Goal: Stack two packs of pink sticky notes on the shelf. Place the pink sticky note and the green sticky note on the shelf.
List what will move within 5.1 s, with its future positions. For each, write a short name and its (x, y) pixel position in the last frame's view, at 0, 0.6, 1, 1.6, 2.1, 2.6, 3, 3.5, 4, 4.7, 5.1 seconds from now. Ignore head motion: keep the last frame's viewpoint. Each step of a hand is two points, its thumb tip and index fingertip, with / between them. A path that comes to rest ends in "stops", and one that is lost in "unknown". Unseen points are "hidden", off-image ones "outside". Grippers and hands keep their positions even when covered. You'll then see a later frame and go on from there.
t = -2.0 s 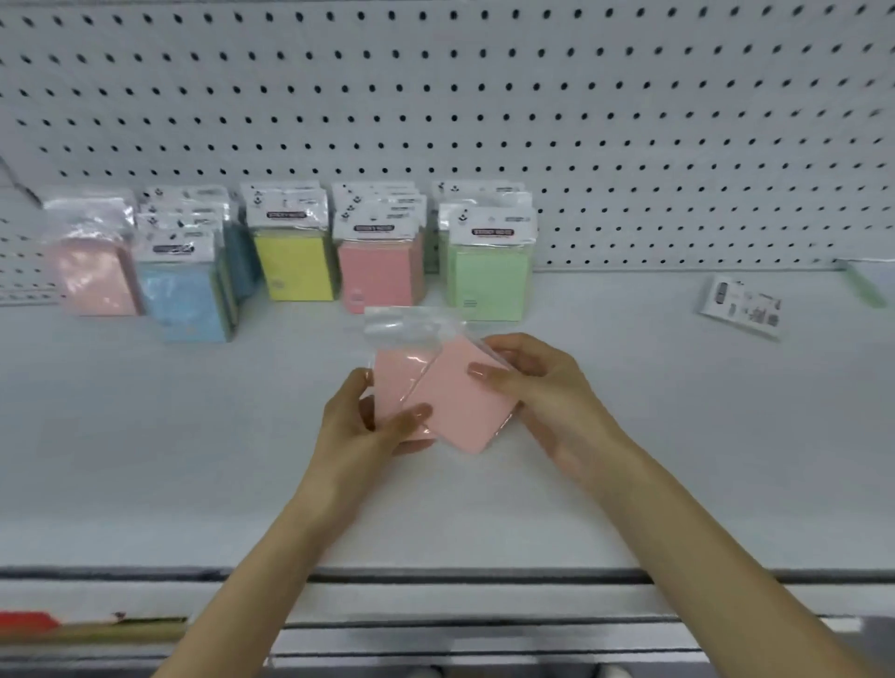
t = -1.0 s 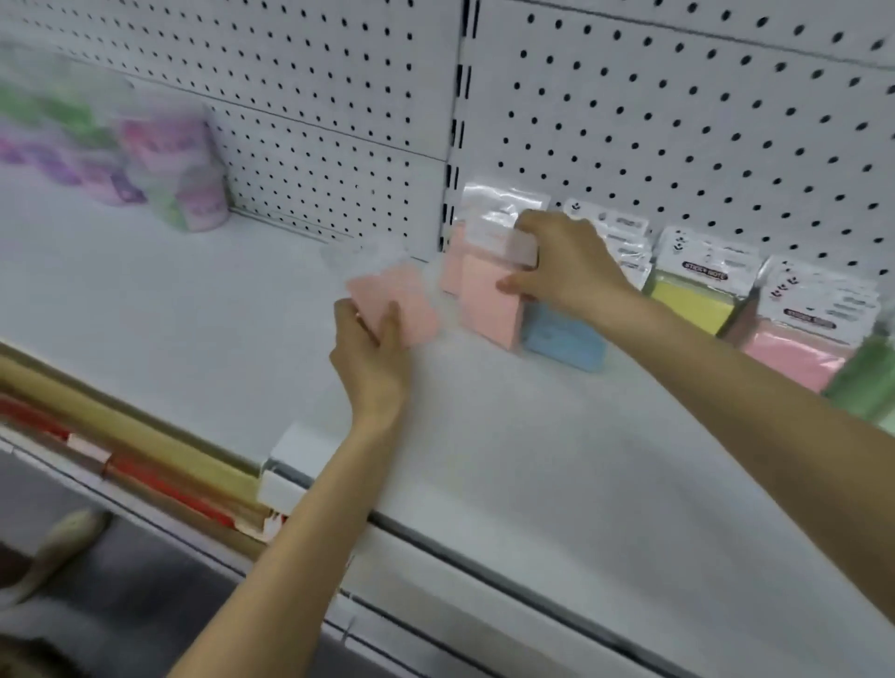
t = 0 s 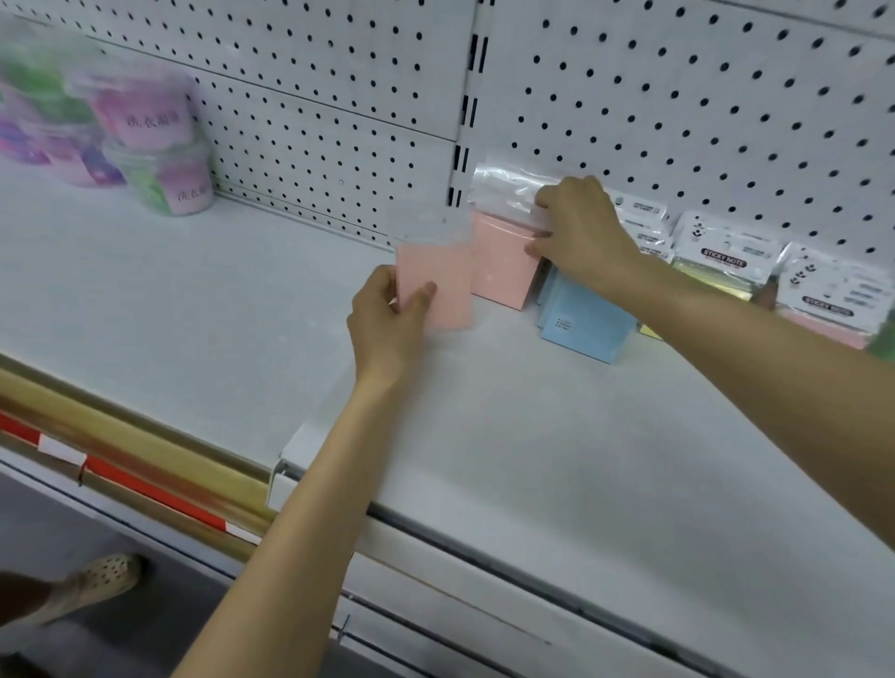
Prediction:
pale pink sticky note pack: (435, 277) (497, 277) (489, 257) stops
left hand: (425, 283)/(419, 281) (482, 274)/(485, 262) (475, 267)/(463, 242) (505, 269)/(487, 234) outside outside outside outside outside outside outside
right hand: (532, 244)/(546, 228) (502, 279)/(528, 233) (502, 253)/(527, 223) (567, 260)/(567, 163) outside outside outside outside outside outside outside

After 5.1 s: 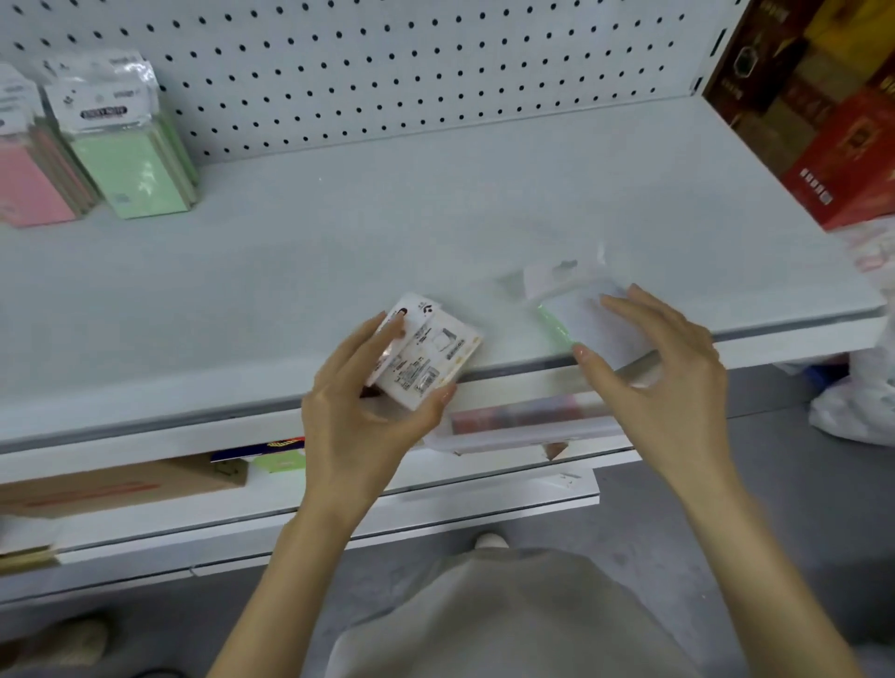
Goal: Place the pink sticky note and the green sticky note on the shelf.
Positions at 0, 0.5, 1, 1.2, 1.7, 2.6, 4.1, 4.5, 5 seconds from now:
pink sticky note pack with white label: (424, 354) (352, 326) (205, 347) (96, 332) (7, 284) outside outside outside (23, 191)
green sticky note pack: (592, 319) (471, 296) (286, 314) (214, 287) (137, 193) (177, 170) stops
left hand: (448, 385)/(410, 315) (278, 325)/(356, 282) (158, 351)/(160, 334) (26, 339)/(24, 329) outside outside outside outside (19, 213)/outside
right hand: (580, 344)/(597, 299) (517, 270)/(447, 271) (298, 313)/(273, 300) (195, 318)/(201, 279) (137, 219)/(116, 127) (64, 184)/(84, 151) outside outside (5, 163)/(2, 137)

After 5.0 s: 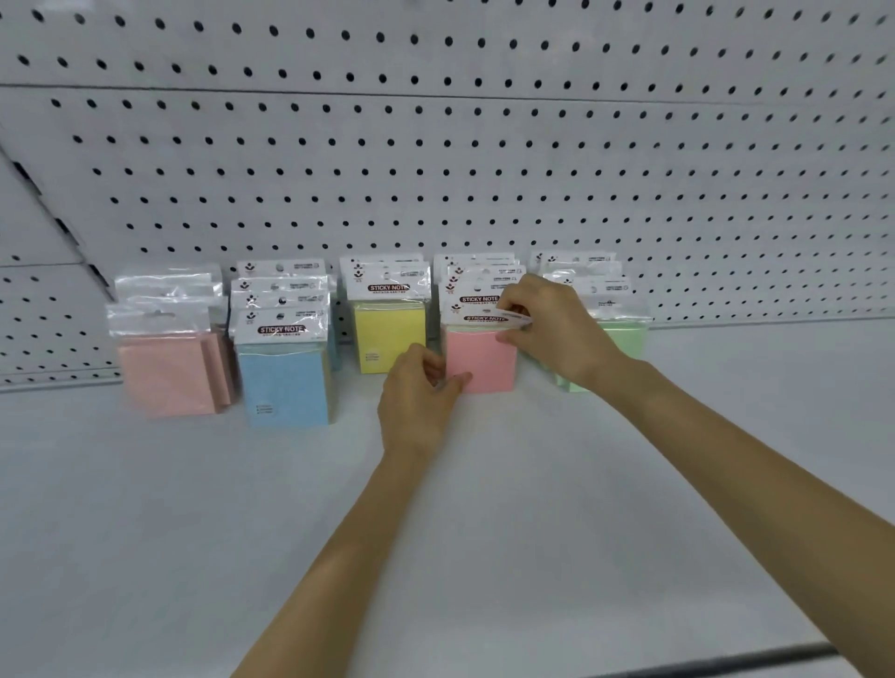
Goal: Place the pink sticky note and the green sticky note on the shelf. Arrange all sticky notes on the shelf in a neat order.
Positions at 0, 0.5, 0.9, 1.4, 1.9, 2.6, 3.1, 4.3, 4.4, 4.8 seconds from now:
pale pink sticky note pack: (165, 369) (165, 369) (165, 369) (165, 369) (165, 369) (169, 367) (173, 367) (165, 362) (160, 363) (145, 361)
stack of pale pink sticky notes: (178, 344) (178, 344) (178, 344) (178, 344) (178, 344) (164, 343) (168, 342) (160, 338) stops
left hand: (467, 373)/(442, 370) (466, 372)/(443, 380) (401, 416)/(376, 392) (112, 438)/(88, 392) (113, 375)/(107, 337) (133, 354)/(148, 323) (139, 348)/(163, 324) (113, 348)/(135, 363) (111, 351)/(135, 340) (144, 386)/(148, 346)
right hand: (499, 335)/(500, 312) (513, 333)/(510, 288) (488, 358)/(481, 282) (335, 428)/(331, 338) (169, 402)/(223, 357) (172, 392)/(218, 338) (161, 383)/(232, 325) (170, 367)/(208, 324) (165, 372)/(223, 327) (298, 415)/(332, 359)

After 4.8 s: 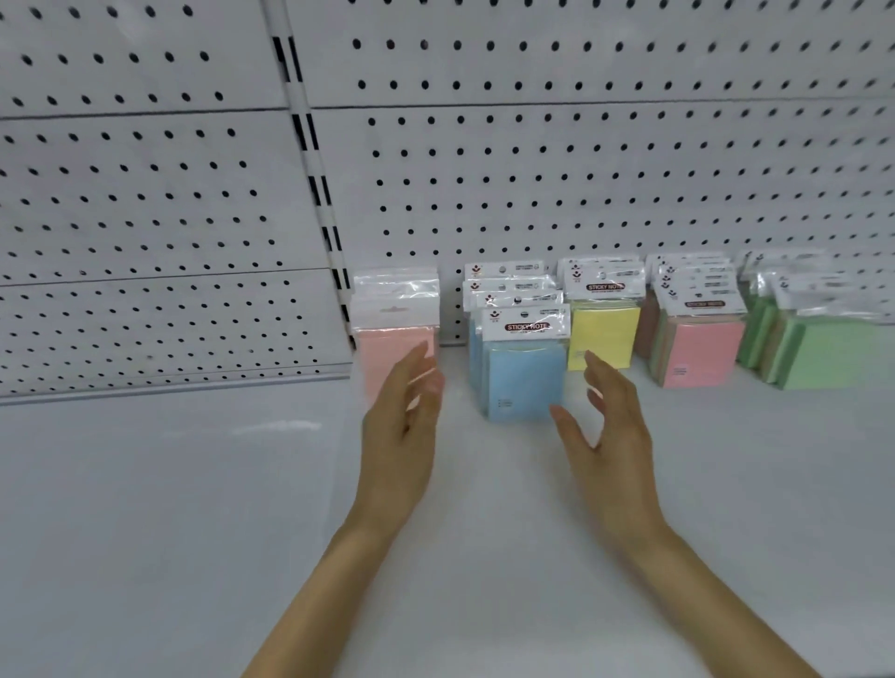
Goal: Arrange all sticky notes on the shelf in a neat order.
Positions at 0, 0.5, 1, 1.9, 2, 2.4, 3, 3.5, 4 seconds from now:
left hand: (434, 379)/(430, 342) (498, 337)/(487, 312) (510, 340)/(494, 314) (510, 330)/(497, 306) (510, 326)/(499, 309) (497, 320)/(491, 306) (503, 326)/(493, 308) (506, 361)/(488, 327) (490, 383)/(470, 345)
right hand: (556, 409)/(585, 356) (531, 378)/(535, 344) (521, 375)/(533, 329) (513, 369)/(526, 324) (508, 376)/(519, 326) (509, 377)/(517, 328) (505, 373)/(518, 334) (611, 368)/(647, 334) (584, 345)/(623, 320)

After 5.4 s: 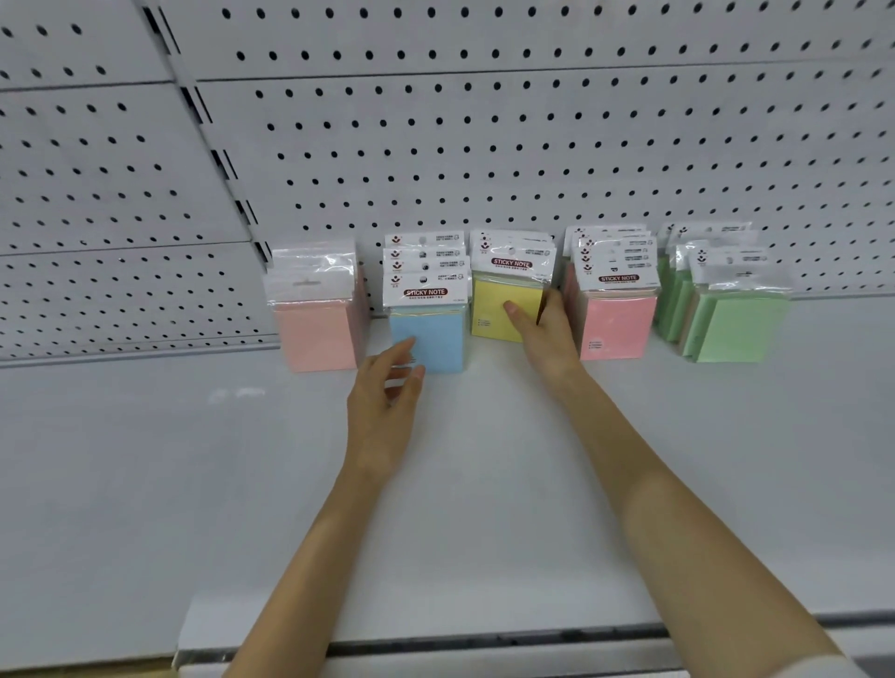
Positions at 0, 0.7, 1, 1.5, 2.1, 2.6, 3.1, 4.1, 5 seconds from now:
left hand: (414, 369)/(415, 340) (453, 357)/(467, 339) (449, 357)/(465, 338) (447, 357)/(465, 339) (596, 322)/(572, 295) (595, 290)/(582, 272) (608, 284)/(597, 278) (537, 338)/(551, 316) (501, 285)/(480, 273)
right hand: (508, 306)/(526, 292) (523, 301)/(541, 272) (528, 300)/(550, 268) (535, 335)/(562, 302) (644, 335)/(666, 306) (624, 317)/(632, 284) (617, 322)/(622, 287) (657, 329)/(676, 287) (540, 335)/(538, 297)

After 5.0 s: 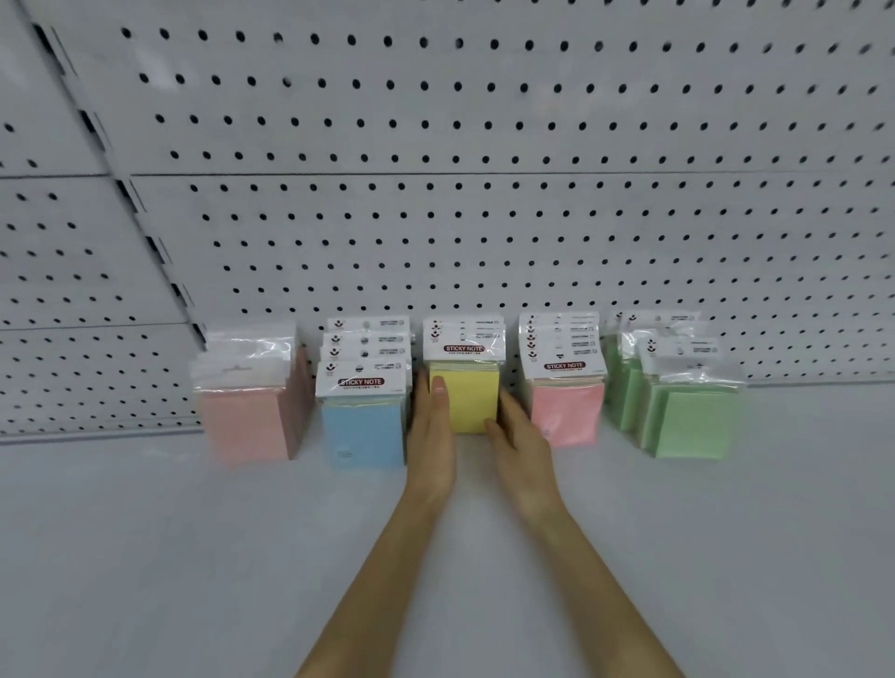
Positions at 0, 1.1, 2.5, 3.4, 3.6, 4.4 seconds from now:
left hand: (441, 375)/(428, 358) (448, 387)/(417, 362) (570, 433)/(525, 371) (554, 431)/(531, 356) (538, 422)/(526, 391) (669, 362)/(625, 353)
right hand: (490, 425)/(489, 383) (666, 443)/(695, 401) (673, 418)/(696, 381) (673, 416)/(692, 385) (673, 418)/(692, 384) (712, 432)/(700, 367)

